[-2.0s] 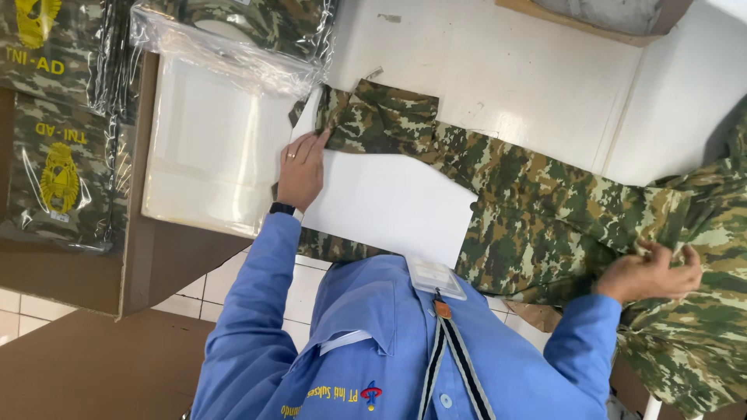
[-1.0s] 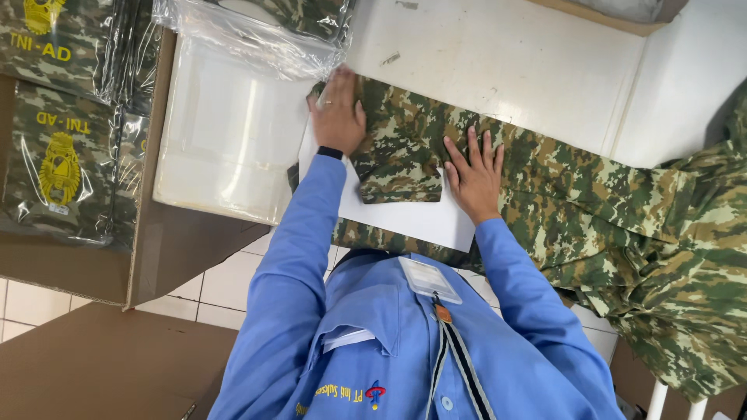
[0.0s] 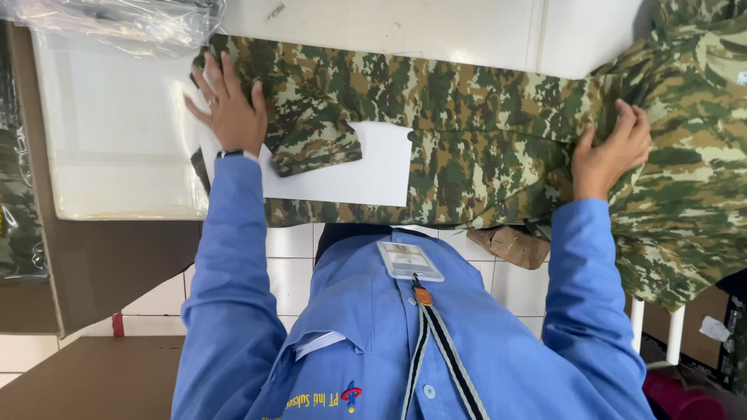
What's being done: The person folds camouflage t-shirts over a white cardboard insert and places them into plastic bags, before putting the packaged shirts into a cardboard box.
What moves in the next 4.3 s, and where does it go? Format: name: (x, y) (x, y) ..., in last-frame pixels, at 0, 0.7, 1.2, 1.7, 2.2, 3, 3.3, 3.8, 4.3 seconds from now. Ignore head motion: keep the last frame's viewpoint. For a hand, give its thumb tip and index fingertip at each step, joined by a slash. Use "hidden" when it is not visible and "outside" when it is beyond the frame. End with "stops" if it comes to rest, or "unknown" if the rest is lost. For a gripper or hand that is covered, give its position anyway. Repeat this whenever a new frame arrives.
camouflage t-shirt: (426, 134) (423, 147) (418, 179) (423, 138) (423, 136) (387, 140) (376, 145) (381, 139) (392, 131)
white cardboard insert: (321, 181) (321, 181) (321, 181) (321, 181) (321, 181) (321, 181) (321, 181) (321, 181) (216, 83)
left hand: (256, 88)/(220, 63) (225, 225)/(239, 212) (257, 274)/(276, 270) (274, 130)/(274, 124) (371, 175)/(385, 155) (241, 176)/(225, 171) (230, 149)/(222, 150) (232, 128)/(218, 137) (261, 117)/(255, 116)
right hand: (594, 129)/(615, 114) (590, 228)/(599, 229) (599, 286)/(607, 278) (603, 150)/(614, 172) (600, 185)/(598, 201) (280, 115)/(290, 88) (282, 92)/(289, 70) (305, 73)/(301, 60) (252, 120)/(261, 116)

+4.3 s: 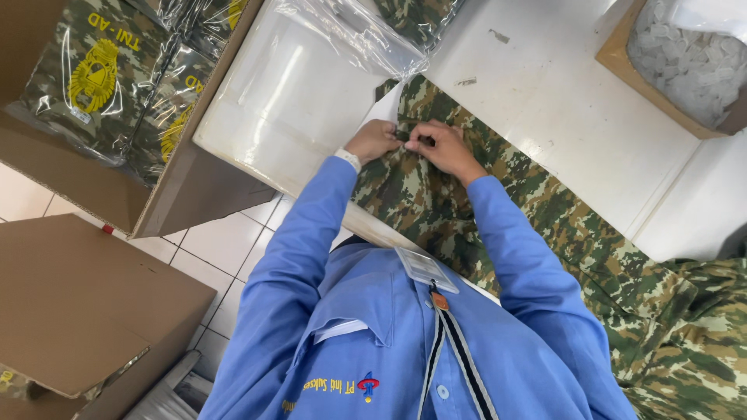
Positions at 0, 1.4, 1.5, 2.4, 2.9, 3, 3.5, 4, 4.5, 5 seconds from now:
camouflage t-shirt: (514, 228) (525, 215) (527, 214) (482, 225) (476, 226) (478, 227) (475, 224) (441, 198) (447, 194) (443, 198)
white cardboard insert: (388, 105) (390, 112) (390, 112) (370, 122) (374, 121) (376, 118) (381, 119) (302, 109) (327, 143) (327, 143)
small clear plastic clip: hidden hidden hidden (397, 149) (387, 146) (388, 146) (392, 150) (347, 149) stops
left hand: (404, 150)/(398, 145) (393, 161)/(384, 154) (394, 161)/(385, 155) (391, 161)/(383, 154) (389, 159)/(383, 154) (389, 157)/(383, 152) (388, 159)/(384, 154) (293, 140)/(294, 137) (417, 179)/(424, 178) (421, 218)/(420, 206)
right hand: (408, 155)/(415, 154) (629, 81)/(626, 67) (631, 76)/(627, 68) (403, 153)/(399, 151) (398, 146)/(394, 150) (398, 152)/(393, 149) (402, 172)/(396, 159) (498, 254)/(507, 237) (605, 267)/(601, 253) (559, 285)/(566, 280)

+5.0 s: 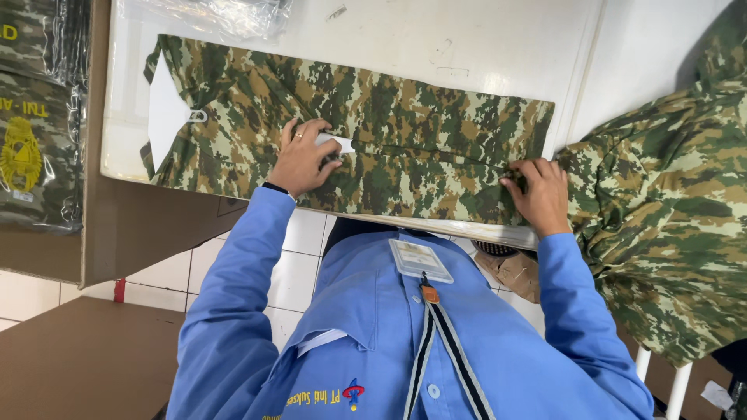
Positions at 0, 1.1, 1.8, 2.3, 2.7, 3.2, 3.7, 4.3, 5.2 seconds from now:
camouflage t-shirt: (356, 140) (358, 141) (396, 148) (296, 118) (317, 150) (398, 152) (400, 151) (396, 153) (414, 8)
white cardboard insert: (166, 114) (166, 114) (166, 114) (166, 114) (216, 100) (396, 49) (401, 45) (394, 45) hidden
left hand: (341, 167)/(335, 156) (350, 161)/(347, 141) (381, 162)/(383, 151) (229, 178)/(256, 159) (244, 175)/(241, 179) (347, 89)/(344, 86) (339, 68)/(338, 68) (348, 68)/(327, 61) (296, 97)/(321, 90)
right hand: (511, 185)/(514, 177) (524, 307)/(514, 296) (592, 162)/(593, 156) (212, 103)/(232, 46) (350, 117)/(362, 89) (451, 152)/(476, 148) (443, 82)/(470, 68) (453, 74)/(475, 62) (531, 113)/(532, 104)

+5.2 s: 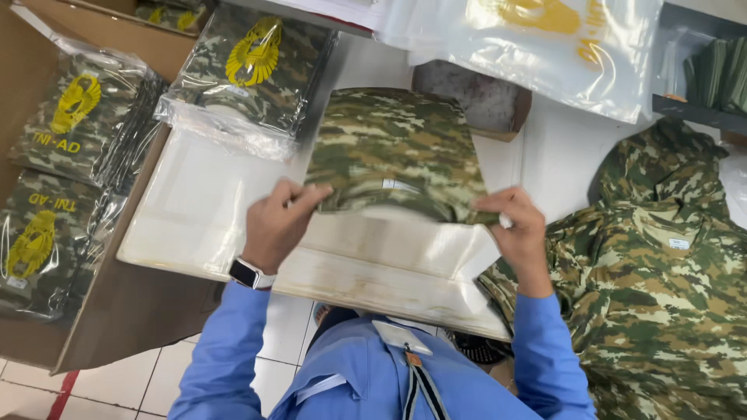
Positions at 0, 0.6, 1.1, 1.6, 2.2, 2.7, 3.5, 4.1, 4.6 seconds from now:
camouflage t-shirt: (394, 152) (382, 223) stops
clear plastic bag with yellow emblem: (537, 41) (537, 41) (536, 15) (537, 11) outside (399, 189) (353, 225) (277, 208) (310, 225)
left hand: (313, 200)/(332, 196) (343, 275)/(347, 266) (380, 250)/(379, 224) (379, 249)/(378, 224) (380, 247)/(376, 224) (345, 233)/(350, 225) (310, 249)/(316, 266) (235, 197)/(240, 175) (307, 288)/(315, 275)
right hand: (476, 217)/(475, 210) (460, 237)/(448, 233) (426, 43)/(416, 26) (434, 15)/(441, 11) outside/(571, 1) (378, 287)/(384, 287) (306, 268)/(315, 277) (323, 226)/(331, 212) (404, 280)/(411, 269)

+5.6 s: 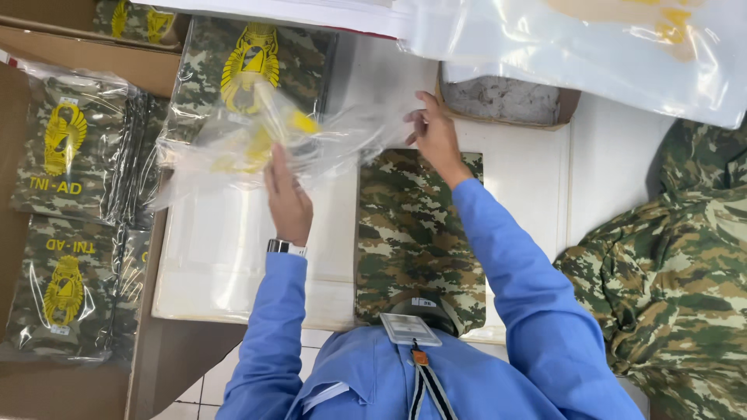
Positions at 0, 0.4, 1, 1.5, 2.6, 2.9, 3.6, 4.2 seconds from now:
camouflage t-shirt: (420, 239) (420, 239) (422, 248) (419, 264) stops
clear plastic bag with yellow emblem: (274, 140) (384, 111) (406, 127) (416, 139) (412, 139) (414, 136) (424, 140) (430, 139)
left hand: (297, 188)/(279, 155) (358, 149)/(345, 106) (366, 169)/(359, 149) (366, 179)/(361, 164) (368, 182)/(363, 171) (366, 198)/(366, 195) (367, 203)/(360, 203) (363, 187)/(361, 187)
right hand: (421, 125)/(421, 102) (477, 148)/(478, 145) (490, 172)/(492, 171) (487, 211)/(486, 211) (372, 221)/(375, 225) (398, 220)/(381, 212) (496, 214)/(496, 226) (494, 195)/(487, 203)

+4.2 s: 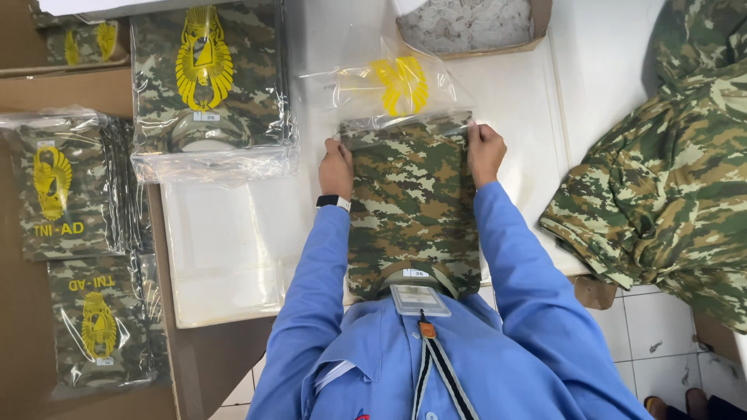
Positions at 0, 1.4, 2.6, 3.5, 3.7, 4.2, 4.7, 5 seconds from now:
camouflage t-shirt: (411, 204) (413, 202) (409, 205) (409, 205) (409, 205) (398, 164) (406, 174) (402, 168)
clear plastic bag with yellow emblem: (397, 89) (396, 79) (417, 91) (408, 148) (409, 197) (396, 181) (401, 197) (400, 191)
left hand: (341, 155)/(339, 156) (471, 139)/(477, 122) (350, 181)/(344, 179) (339, 246)/(341, 239) (346, 300)/(346, 304) (345, 296)/(330, 284) (410, 287)/(399, 253) (383, 265)/(378, 248)
right hand: (477, 132)/(472, 142) (479, 142)/(474, 128) (482, 180)/(479, 185) (477, 247)/(484, 247) (480, 303)/(484, 299) (486, 273)/(481, 279) (474, 249)/(478, 237) (464, 279)/(466, 276)

